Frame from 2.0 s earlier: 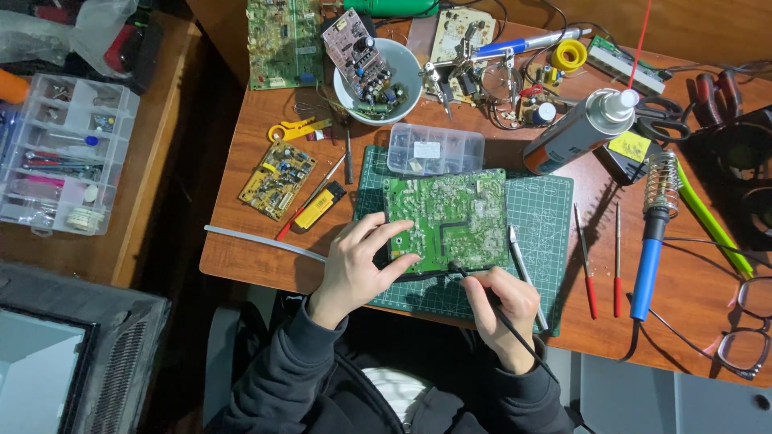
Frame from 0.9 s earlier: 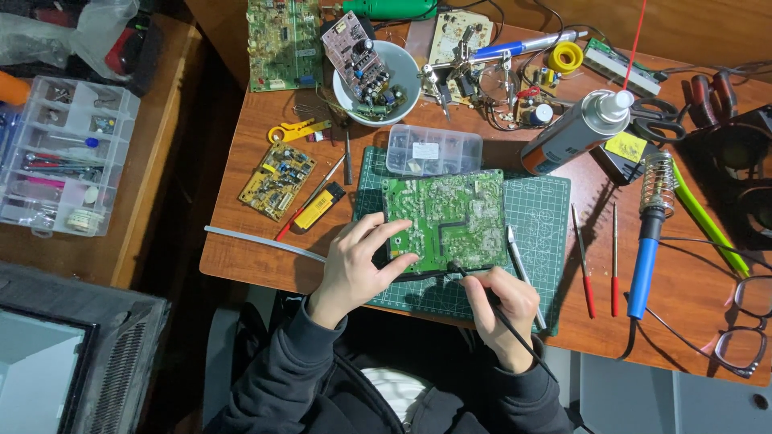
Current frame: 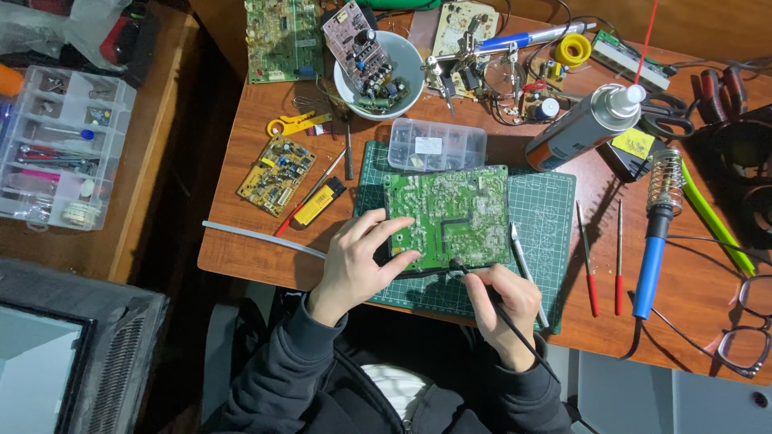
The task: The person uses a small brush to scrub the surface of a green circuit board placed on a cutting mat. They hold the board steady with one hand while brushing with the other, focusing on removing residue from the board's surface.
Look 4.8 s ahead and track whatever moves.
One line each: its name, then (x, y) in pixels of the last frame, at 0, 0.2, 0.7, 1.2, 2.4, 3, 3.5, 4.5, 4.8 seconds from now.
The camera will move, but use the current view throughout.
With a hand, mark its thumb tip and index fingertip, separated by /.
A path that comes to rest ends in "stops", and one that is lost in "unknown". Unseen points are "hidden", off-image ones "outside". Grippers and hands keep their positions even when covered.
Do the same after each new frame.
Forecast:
right hand: (470, 270)/(464, 286) (471, 270)/(465, 286) (470, 271)/(466, 287) (471, 271)/(465, 287) (475, 271)/(468, 288) (473, 280)/(463, 290) (474, 291)/(461, 288) (469, 283)/(464, 293) (471, 280)/(474, 299)

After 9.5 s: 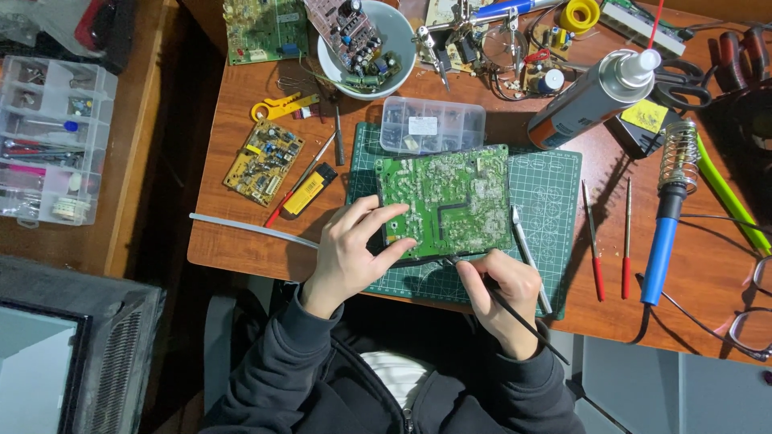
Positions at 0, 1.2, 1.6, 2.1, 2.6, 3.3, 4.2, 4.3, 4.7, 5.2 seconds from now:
small black brush: (503, 304) (503, 304) (503, 305) (503, 306) (511, 308) (518, 308) (523, 308) (516, 311) (506, 309) (514, 310)
right hand: (464, 260)/(468, 281) (462, 261)/(464, 279) (461, 260)/(465, 279) (461, 261)/(464, 278) (468, 262)/(468, 280) (480, 257)/(468, 272) (489, 258)/(471, 276) (474, 262)/(466, 273) (464, 269)/(463, 272) (483, 267)/(469, 276)

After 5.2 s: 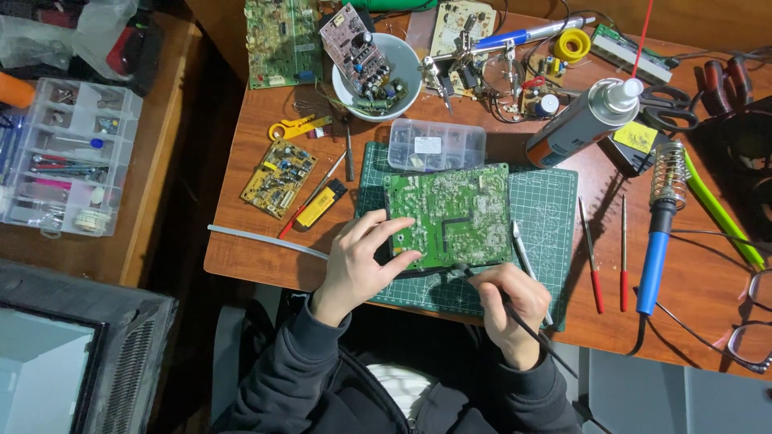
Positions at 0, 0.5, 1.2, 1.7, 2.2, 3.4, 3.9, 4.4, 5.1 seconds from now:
small black brush: (515, 318) (503, 308) (512, 311) (507, 305) (509, 310) (511, 317) (500, 306) (506, 319) (514, 324)
right hand: (485, 277)/(472, 287) (478, 282)/(467, 269) (501, 281)/(470, 284) (490, 273)/(472, 257) (485, 271)/(471, 273) (481, 277)/(477, 291) (473, 279)/(471, 279) (474, 280)/(481, 297) (481, 279)/(486, 299)

